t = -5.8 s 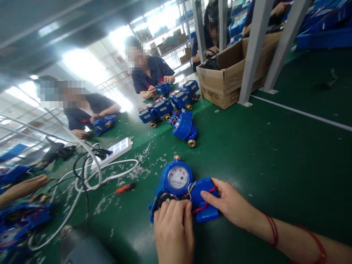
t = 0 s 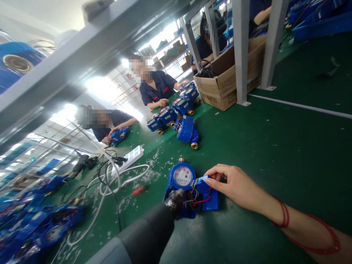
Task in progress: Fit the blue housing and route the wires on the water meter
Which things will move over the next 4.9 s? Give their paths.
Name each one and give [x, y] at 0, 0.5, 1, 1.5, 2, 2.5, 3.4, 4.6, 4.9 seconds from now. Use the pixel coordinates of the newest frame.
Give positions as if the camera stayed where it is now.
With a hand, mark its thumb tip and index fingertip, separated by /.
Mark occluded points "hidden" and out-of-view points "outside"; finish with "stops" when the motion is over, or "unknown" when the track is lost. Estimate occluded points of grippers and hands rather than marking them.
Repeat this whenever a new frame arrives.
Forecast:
blue rectangular housing with wires: [207, 191] [204, 192] [203, 193] [201, 194] [203, 195] [203, 197] stops
right hand: [207, 181]/[206, 180] [207, 179]/[206, 180] [207, 186]/[206, 182] [206, 184]/[206, 182] [202, 187]/[204, 185] [204, 191]/[201, 187] [204, 189]/[203, 187] [203, 190]/[202, 188] [204, 194]/[203, 191]

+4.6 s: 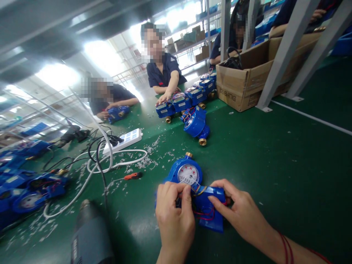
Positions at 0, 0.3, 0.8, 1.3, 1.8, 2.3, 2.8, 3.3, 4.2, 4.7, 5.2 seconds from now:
blue rectangular housing with wires: [212, 203] [212, 205] [213, 204] [212, 205] [211, 205] [210, 202] [210, 204] [211, 202] [206, 205] [203, 210] [203, 212]
left hand: [188, 187]/[190, 195] [187, 178]/[188, 184] [193, 192]/[199, 177] [196, 184]/[197, 187] [194, 182]/[201, 175] [191, 202]/[192, 188] [192, 194]/[195, 195] [198, 195]/[192, 196] [194, 194]/[189, 196] [192, 199]/[185, 200] [188, 195]/[185, 196]
right hand: [213, 196]/[211, 192] [214, 200]/[211, 195] [215, 199]/[211, 196] [215, 200]/[210, 198] [213, 198]/[212, 195] [211, 192]/[211, 190] [211, 196]/[209, 191] [210, 194]/[211, 187] [206, 200]/[208, 193] [200, 208]/[202, 194] [201, 210]/[201, 198]

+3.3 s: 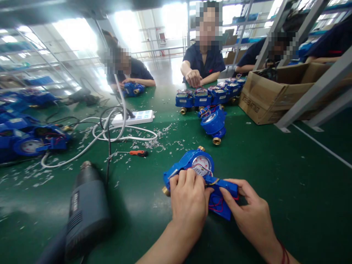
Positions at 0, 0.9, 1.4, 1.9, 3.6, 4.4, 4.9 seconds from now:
blue rectangular housing with wires: [223, 197] [220, 198] [218, 200] [219, 202] [196, 242] [198, 243] [206, 229]
left hand: [209, 187]/[203, 186] [206, 185]/[200, 185] [204, 188]/[197, 188] [201, 184]/[197, 184] [195, 211]/[195, 220] [192, 211]/[193, 218] [197, 199]/[199, 202]
right hand: [225, 189]/[224, 184] [222, 192]/[222, 187] [219, 197]/[217, 187] [220, 199]/[215, 190] [204, 235]/[201, 224] [195, 197]/[198, 207] [197, 201]/[198, 209]

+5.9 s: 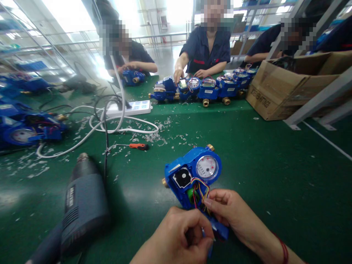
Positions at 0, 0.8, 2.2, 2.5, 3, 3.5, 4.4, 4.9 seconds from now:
blue rectangular housing with wires: [217, 230] [210, 234] [216, 233] [210, 230] [217, 229] [219, 225] [218, 230] [218, 230]
left hand: [202, 236]/[207, 239] [190, 214]/[191, 209] [200, 209]/[205, 204] [174, 204]/[171, 205] [206, 201]/[208, 206] [200, 204]/[200, 211] [208, 204]/[208, 210] [204, 206]/[209, 211]
right hand: [202, 200]/[204, 206] [206, 208]/[210, 210] [207, 210]/[207, 204] [208, 205]/[208, 205] [212, 205]/[209, 209] [214, 200]/[214, 204] [211, 203]/[211, 208] [212, 202]/[214, 210]

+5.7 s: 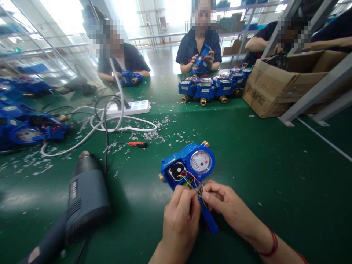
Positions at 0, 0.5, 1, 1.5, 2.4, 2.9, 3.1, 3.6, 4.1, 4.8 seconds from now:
left hand: [196, 198]/[200, 202] [168, 191]/[168, 193] [182, 197]/[181, 189] [195, 198]/[195, 203] [196, 196]/[197, 198] [195, 198]/[199, 193] [196, 199]/[201, 193] [197, 199]/[202, 197] [194, 197]/[195, 196] [192, 196]/[188, 190]
right hand: [201, 193]/[204, 201] [203, 192]/[206, 199] [200, 194]/[206, 198] [201, 194]/[206, 198] [199, 197]/[199, 200] [200, 197]/[200, 200] [200, 197]/[200, 200] [200, 195]/[202, 201] [201, 194]/[202, 201] [205, 188]/[200, 190]

